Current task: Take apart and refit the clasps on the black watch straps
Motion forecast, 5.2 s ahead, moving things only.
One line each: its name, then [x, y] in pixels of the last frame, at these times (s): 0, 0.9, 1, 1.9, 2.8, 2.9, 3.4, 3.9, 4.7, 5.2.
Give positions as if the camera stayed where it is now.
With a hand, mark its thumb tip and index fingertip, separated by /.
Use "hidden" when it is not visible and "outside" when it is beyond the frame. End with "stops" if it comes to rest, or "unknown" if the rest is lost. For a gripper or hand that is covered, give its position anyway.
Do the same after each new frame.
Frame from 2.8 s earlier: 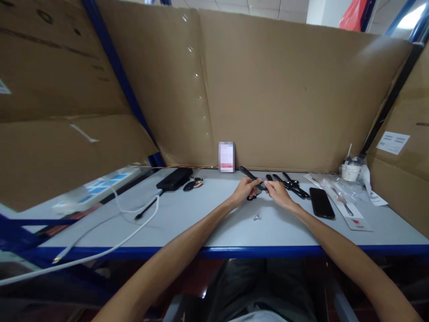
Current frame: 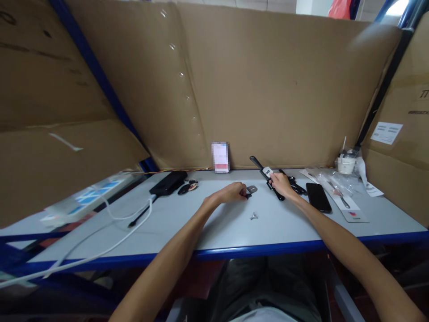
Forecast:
black watch with strap: [267, 174] [267, 174] [268, 174] [258, 178] [256, 180] [256, 181] [256, 181] [267, 173] [263, 177] [255, 184]
tiny silver clasp pin: [254, 216] [254, 216] [254, 216] [254, 216] [254, 216] [254, 216] [254, 216] [254, 216] [253, 192] [250, 179]
left hand: [245, 200]/[244, 197] [245, 194]/[247, 193] [247, 192]/[247, 193] [258, 176]/[249, 180] [258, 174]/[254, 184] [257, 174]/[255, 185] [257, 174]/[254, 186] [255, 199]/[251, 197] [256, 196]/[254, 195] [253, 177]/[252, 180]
right hand: [270, 173]/[271, 184] [269, 173]/[270, 184] [269, 173]/[270, 184] [260, 178]/[261, 190] [258, 177]/[260, 190] [258, 178]/[260, 191] [258, 178]/[260, 191] [269, 169]/[269, 182] [266, 175]/[265, 187] [259, 182]/[258, 194]

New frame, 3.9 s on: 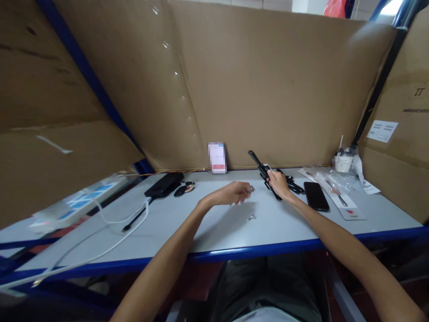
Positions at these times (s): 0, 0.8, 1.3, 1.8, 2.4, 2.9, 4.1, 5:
black watch with strap: [265, 173] [261, 177] [253, 183] [253, 187] stops
tiny silver clasp pin: [252, 216] [251, 192] [248, 179] hidden hidden hidden hidden hidden
left hand: [253, 199]/[249, 197] [254, 196]/[252, 195] [251, 177]/[250, 180] [251, 182]/[252, 186] [255, 185]/[254, 189] [252, 184]/[256, 186] [255, 185]/[257, 186] [250, 184]/[256, 185]
right hand: [267, 168]/[267, 182] [264, 175]/[263, 187] [257, 182]/[256, 194] [255, 185]/[255, 196] [255, 186]/[257, 195] stops

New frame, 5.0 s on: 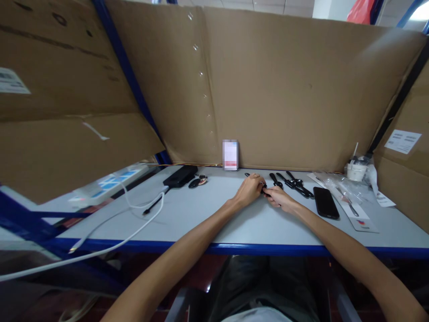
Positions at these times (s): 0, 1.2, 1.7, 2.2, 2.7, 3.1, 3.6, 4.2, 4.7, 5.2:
black watch with strap: [263, 188] [263, 188] [262, 189] [262, 188] [262, 188] [262, 188] [263, 189] [263, 190] [268, 177] [265, 177]
left hand: [260, 184]/[265, 186] [258, 184]/[266, 186] [265, 181]/[259, 185] [267, 184]/[259, 186] [260, 185]/[264, 185] [260, 179]/[261, 182] [262, 184]/[260, 190] [261, 186]/[263, 187] [256, 171]/[257, 172] [265, 181]/[264, 183]
right hand: [263, 188]/[265, 195] [261, 188]/[265, 195] [259, 196]/[269, 195] [259, 197]/[268, 195] [258, 197]/[269, 195] [259, 197]/[268, 195] [260, 198]/[267, 196] [257, 197]/[268, 195] [265, 186]/[272, 187] [268, 177]/[270, 187]

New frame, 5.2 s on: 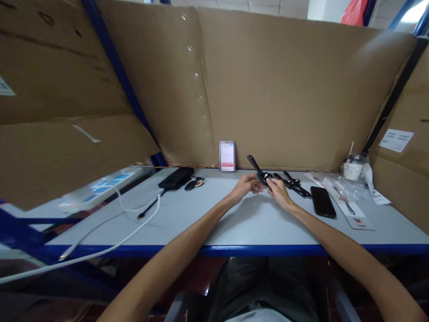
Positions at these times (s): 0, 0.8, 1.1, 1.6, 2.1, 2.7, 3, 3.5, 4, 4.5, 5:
black watch with strap: [262, 177] [261, 186] [260, 187] [258, 191] stops
left hand: [262, 182]/[261, 183] [260, 181]/[258, 191] [259, 179]/[258, 189] [258, 183]/[255, 190] [256, 187]/[259, 187] [253, 186]/[260, 184] [260, 186]/[255, 191] [258, 186]/[258, 186] [258, 184]/[259, 187] [257, 184]/[258, 185] [256, 187]/[261, 184]
right hand: [265, 177]/[267, 187] [262, 188]/[262, 195] [261, 188]/[263, 196] [256, 191]/[261, 199] stops

